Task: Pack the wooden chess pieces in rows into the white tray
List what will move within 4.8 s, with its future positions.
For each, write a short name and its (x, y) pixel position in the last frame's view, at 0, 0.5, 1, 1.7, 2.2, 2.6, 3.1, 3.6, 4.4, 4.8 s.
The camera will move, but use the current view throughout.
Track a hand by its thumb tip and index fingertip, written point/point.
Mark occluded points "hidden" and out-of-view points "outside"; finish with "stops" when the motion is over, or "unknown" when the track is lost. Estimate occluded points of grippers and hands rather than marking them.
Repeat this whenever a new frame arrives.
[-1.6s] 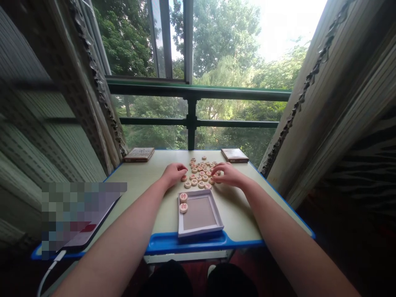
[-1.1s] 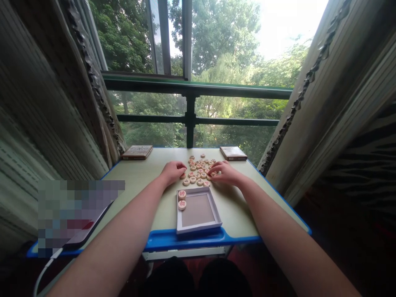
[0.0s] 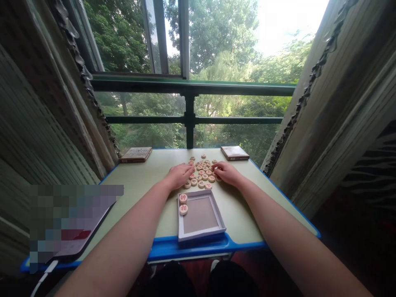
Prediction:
round wooden chess piece with red character: hidden hidden (189, 167) (184, 165) (178, 161) (195, 163) (199, 166) (198, 169) (183, 208) (183, 206)
left hand: (193, 168)/(195, 169) (191, 166)/(192, 167) (190, 166)/(191, 169) (186, 164)/(186, 169) (178, 162)/(180, 161) (198, 169)/(197, 163) (200, 172)/(202, 164) (202, 173)/(202, 167) (184, 157)/(184, 165) (185, 158)/(185, 166)
right hand: (215, 169)/(211, 167) (214, 169)/(211, 168) (209, 169)/(208, 170) (211, 167)/(210, 167) (214, 166)/(214, 161) (209, 163)/(210, 159) (202, 170)/(200, 165) (199, 173)/(199, 167) (187, 214)/(185, 205) (184, 211)/(185, 204)

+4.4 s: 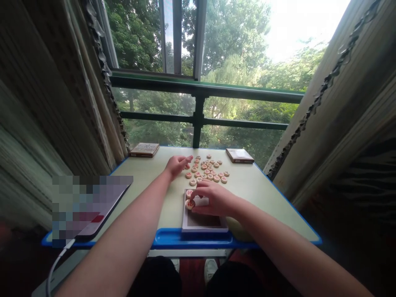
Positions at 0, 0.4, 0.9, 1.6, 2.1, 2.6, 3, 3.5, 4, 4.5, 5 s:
round wooden chess piece with red character: hidden hidden hidden hidden hidden (215, 170) (219, 169) (207, 202) (204, 209) (200, 210) (197, 212)
left hand: (193, 155)/(192, 163) (194, 157)/(192, 164) (195, 158)/(193, 166) (194, 165)/(190, 170) (194, 165)/(189, 170) (194, 165)/(189, 171) (194, 165)/(189, 171) (193, 165)/(187, 172) (196, 165)/(189, 173) (200, 166)/(194, 171) (197, 165)/(193, 171)
right hand: (194, 209)/(193, 201) (192, 206)/(193, 199) (192, 207)/(191, 202) (209, 189)/(206, 189) (210, 172)/(207, 174) (215, 170)/(214, 171) (218, 169)/(217, 167) (207, 202)/(207, 198) (207, 211)/(208, 206) (204, 209)/(205, 207) (202, 209)/(202, 205)

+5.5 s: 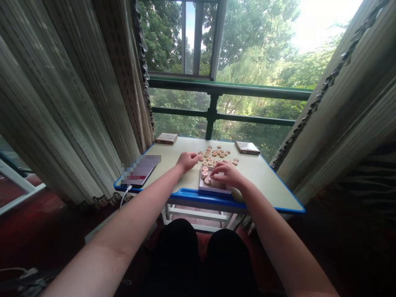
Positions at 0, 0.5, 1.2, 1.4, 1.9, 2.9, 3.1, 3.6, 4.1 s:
right hand: (211, 177)/(211, 177) (210, 181)/(210, 181) (208, 181)/(209, 181) (207, 182)/(209, 182) (209, 180)/(209, 181) (211, 174)/(208, 174) (212, 175)/(208, 176) (225, 164)/(221, 168) (226, 162)/(222, 162)

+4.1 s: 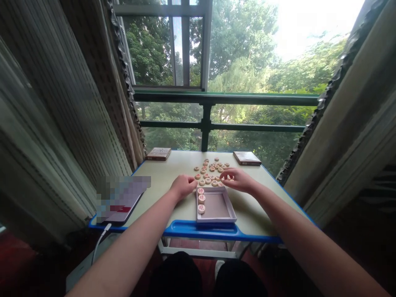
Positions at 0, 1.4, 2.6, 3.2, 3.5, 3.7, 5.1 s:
left hand: (197, 183)/(196, 189) (200, 169)/(195, 176) (200, 177)/(203, 180) (203, 179)/(205, 180) (202, 176)/(203, 177) (200, 174)/(202, 175) (201, 177)/(201, 174)
right hand: (225, 182)/(221, 181) (231, 178)/(227, 177) (233, 182)/(229, 179) (240, 174)/(236, 174) (233, 183)/(230, 181) (231, 183)/(228, 178) (237, 182)/(230, 175)

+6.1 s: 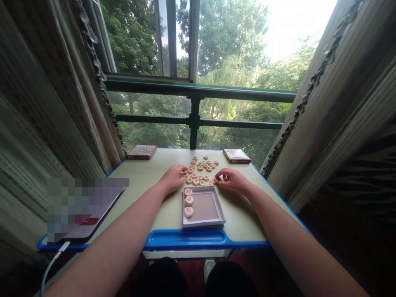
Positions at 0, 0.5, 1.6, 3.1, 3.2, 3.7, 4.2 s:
round wooden chess piece with red character: (217, 181) (217, 178) (188, 211) stops
left hand: (184, 176)/(188, 170) (185, 173)/(188, 171) (196, 170)/(191, 180) (195, 168)/(189, 179) (195, 168)/(190, 179) (192, 167)/(189, 178) (189, 175)/(194, 176)
right hand: (217, 180)/(215, 179) (216, 179)/(214, 177) (190, 214)/(187, 215) (193, 209)/(193, 208) (191, 213)/(191, 211) (198, 200)/(193, 199) (216, 172)/(211, 173)

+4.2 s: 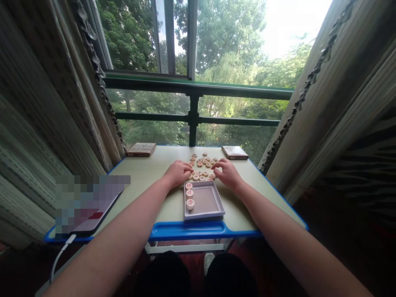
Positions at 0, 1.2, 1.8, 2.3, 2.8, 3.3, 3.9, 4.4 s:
round wooden chess piece with red character: (191, 170) (195, 162) (202, 165) (204, 170) (201, 207) (199, 208) (197, 210) (194, 211)
left hand: (190, 171)/(195, 172) (198, 165)/(196, 161) (204, 165)/(204, 164) (206, 167)/(204, 168) (201, 168)/(197, 174) (181, 179)/(176, 188) (181, 181)/(174, 192) (188, 186)/(183, 191)
right hand: (216, 168)/(212, 169) (211, 168)/(208, 164) (203, 173)/(204, 167) (204, 173)/(207, 168) (203, 214)/(203, 203) (202, 216)/(201, 206) (202, 213)/(199, 209) (200, 212)/(198, 210)

